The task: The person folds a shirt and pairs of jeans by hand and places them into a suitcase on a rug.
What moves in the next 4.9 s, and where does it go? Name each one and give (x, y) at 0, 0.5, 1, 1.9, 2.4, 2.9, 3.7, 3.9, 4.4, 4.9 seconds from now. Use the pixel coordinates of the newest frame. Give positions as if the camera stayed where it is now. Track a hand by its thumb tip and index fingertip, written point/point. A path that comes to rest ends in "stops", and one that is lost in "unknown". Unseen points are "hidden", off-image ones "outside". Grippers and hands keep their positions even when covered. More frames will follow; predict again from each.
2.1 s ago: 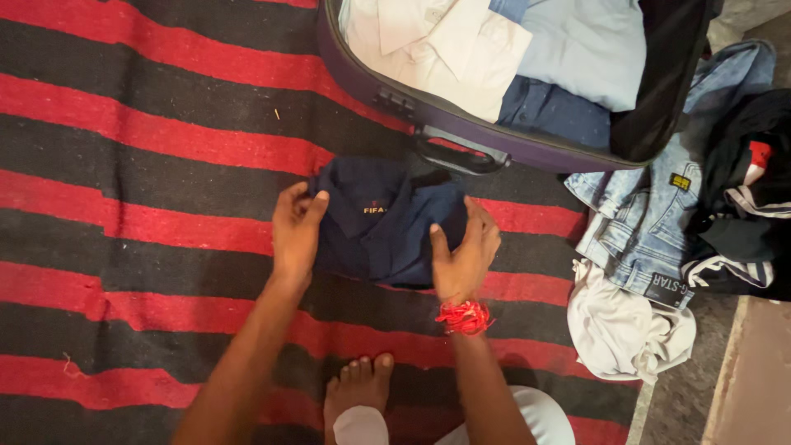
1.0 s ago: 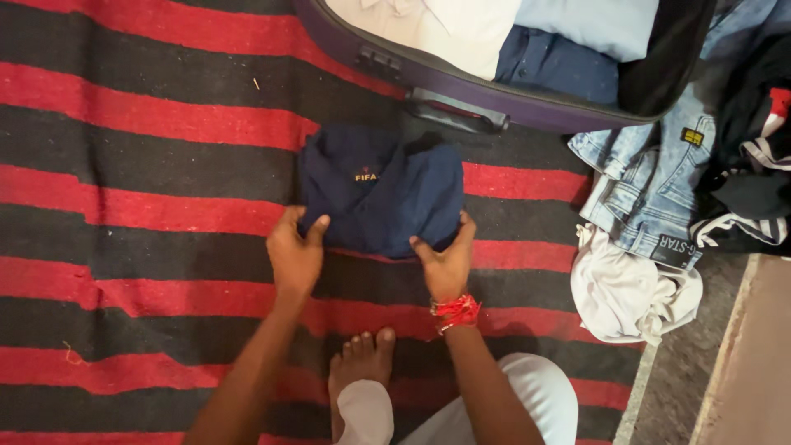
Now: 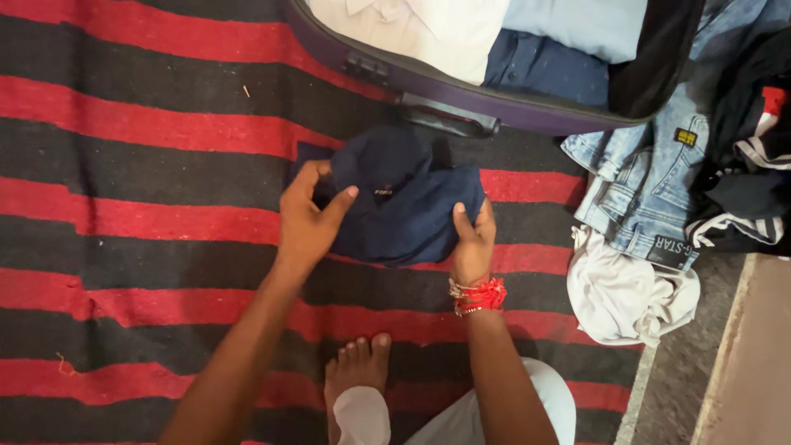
navy FIFA polo shirt: (393, 204) (384, 205) (383, 201) (378, 200) (383, 199) (380, 214) (590, 54) outside (577, 23) (576, 24)
left hand: (350, 193)/(336, 173) (336, 187)/(318, 138) (321, 172)/(318, 140) (306, 165)/(272, 151) (374, 219)/(346, 170) (336, 177)/(309, 177) (498, 14)/outside outside outside (567, 54)/outside
right hand: (457, 206)/(460, 188) (453, 200)/(457, 188) (467, 198)/(443, 200) (453, 183)/(474, 167) (407, 223)/(444, 186) (436, 214)/(437, 207) (714, 79)/(725, 38) outside (626, 44)/(687, 24) (576, 53)/outside

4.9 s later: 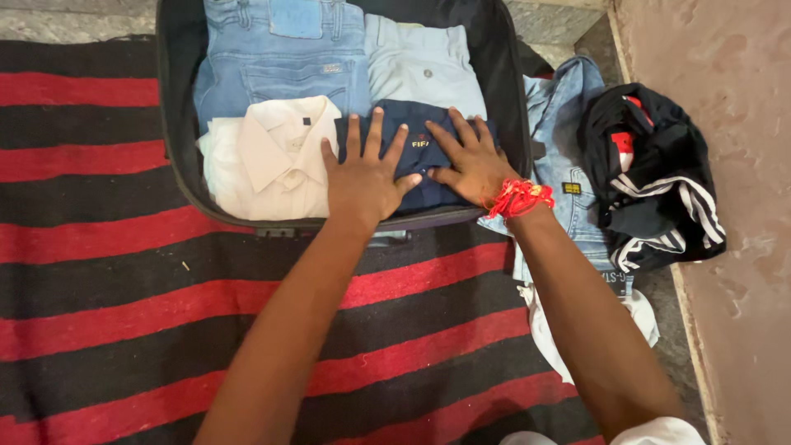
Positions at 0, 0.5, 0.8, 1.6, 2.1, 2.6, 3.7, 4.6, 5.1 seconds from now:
navy FIFA polo shirt: (418, 157) (415, 151) (423, 145) (412, 138) (410, 131) (410, 133) (413, 132) (431, 127) (427, 119)
faded blue G-Star jeans: (566, 173) (566, 173) (566, 173) (566, 173) (566, 173) (566, 173) (566, 173) (566, 173) (574, 154)
left hand: (419, 181)/(404, 126) (419, 182)/(404, 124) (417, 197)/(408, 119) (401, 196)/(396, 116) (400, 190)/(397, 115) (397, 197)/(398, 117) (387, 185)/(401, 100) (400, 190)/(405, 95) (396, 184)/(405, 83)
right hand: (428, 174)/(428, 118) (417, 185)/(431, 123) (427, 185)/(439, 121) (416, 202)/(426, 130) (414, 194)/(422, 117) (412, 195)/(420, 104) (411, 195)/(424, 104) (586, 195)/(603, 170) (551, 254)/(602, 204)

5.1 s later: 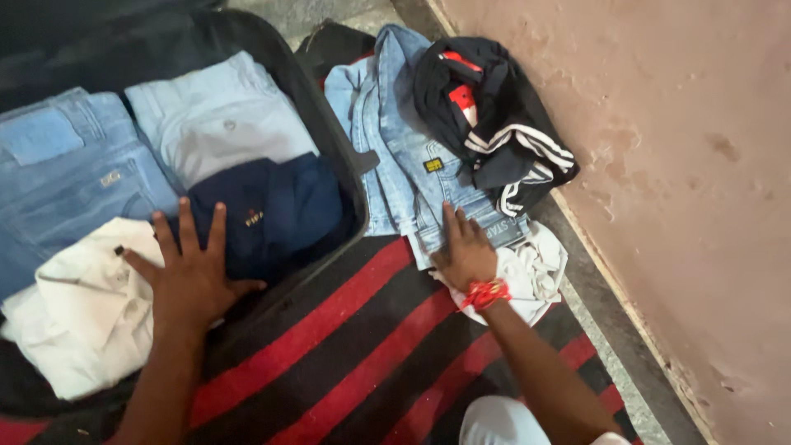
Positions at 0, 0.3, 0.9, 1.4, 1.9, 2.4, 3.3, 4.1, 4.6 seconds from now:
faded blue G-Star jeans: (421, 151) (423, 153) (545, 112) (646, 261) (628, 387) (351, 393) (223, 395) (257, 404) (261, 393)
left hand: (264, 288)/(219, 206) (263, 280)/(214, 223) (342, 437)/(319, 391) (413, 442)/(324, 331) outside/(490, 327) outside outside outside outside
right hand: (434, 257)/(452, 201) (455, 234)/(455, 217) (789, 46)/(754, 103) outside outside outside (400, 284)/(407, 245) (473, 333)/(468, 309) (444, 283)/(443, 259)

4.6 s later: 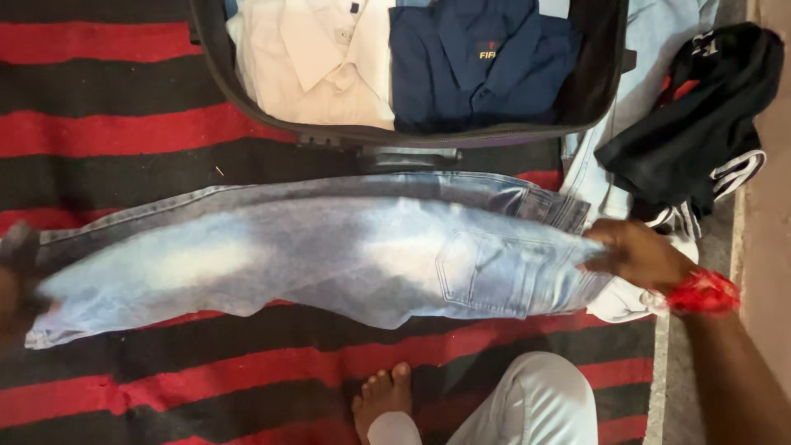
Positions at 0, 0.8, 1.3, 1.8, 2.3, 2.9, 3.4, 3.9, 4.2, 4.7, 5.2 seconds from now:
faded blue G-Star jeans: (328, 253) (396, 285) (412, 288) (380, 281) (382, 288) (377, 289) (385, 285) (394, 280) (394, 280) (391, 283) (393, 289)
left hand: (405, 370)/(383, 370) (301, 240)/(269, 196) (226, 243)/(200, 222) (460, 309)/(464, 287) (460, 311)/(463, 290) (453, 311)/(458, 283) (451, 314)/(457, 283) (532, 266)/(536, 262) (518, 273)/(526, 259) (510, 285)/(516, 272) (512, 291)/(523, 266)
right hand: (580, 268)/(588, 247) (540, 309)/(578, 292) (572, 260)/(572, 247) (490, 304)/(494, 288) (470, 287)/(478, 286) (473, 288)/(480, 290) (535, 286)/(550, 268) (550, 289)/(548, 272) (536, 274)/(535, 259) (532, 280)/(529, 260) (530, 280)/(530, 266)

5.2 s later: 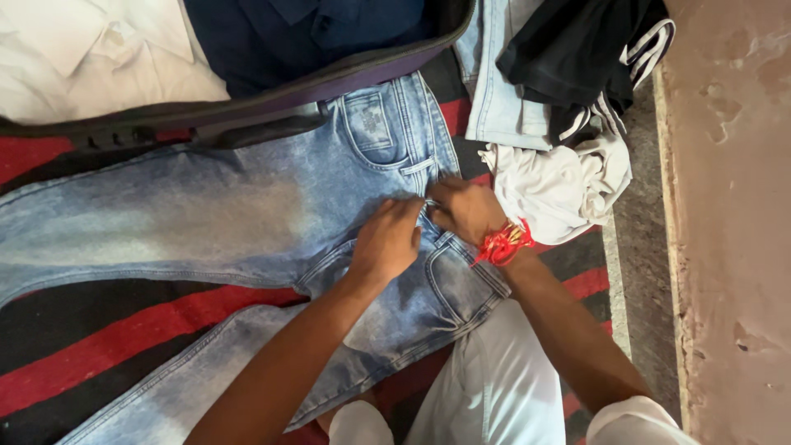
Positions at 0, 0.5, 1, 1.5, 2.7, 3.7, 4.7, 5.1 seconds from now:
left hand: (417, 230)/(421, 200) (415, 232)/(418, 201) (415, 237)/(419, 200) (415, 239)/(420, 203) (420, 236)/(417, 197) (438, 227)/(429, 228) (431, 229)/(419, 227) (423, 226)/(420, 222)
right hand: (435, 213)/(433, 198) (432, 213)/(429, 197) (435, 214)/(429, 193) (435, 213)/(426, 198) (443, 209)/(439, 200) (441, 211)/(457, 201) (438, 218)/(444, 203) (438, 217)/(452, 206)

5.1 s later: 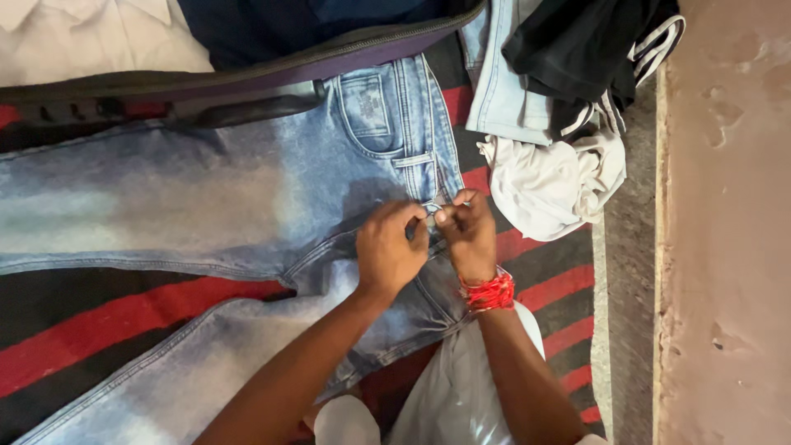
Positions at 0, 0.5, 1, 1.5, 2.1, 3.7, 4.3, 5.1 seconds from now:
faded blue G-Star jeans: (268, 255) (272, 252) (213, 266) (184, 270) (224, 241) (195, 255) (193, 275) (189, 274)
left hand: (420, 223)/(418, 218) (408, 233)/(407, 205) (273, 313)/(245, 277) outside outside outside (92, 307)/(37, 265) outside
right hand: (437, 212)/(451, 202) (446, 198)/(450, 191) (446, 183)/(452, 175) (455, 170)/(471, 148) (448, 101)/(468, 96) (352, 272)/(352, 233) (357, 384)/(309, 321) (421, 338)/(397, 309)

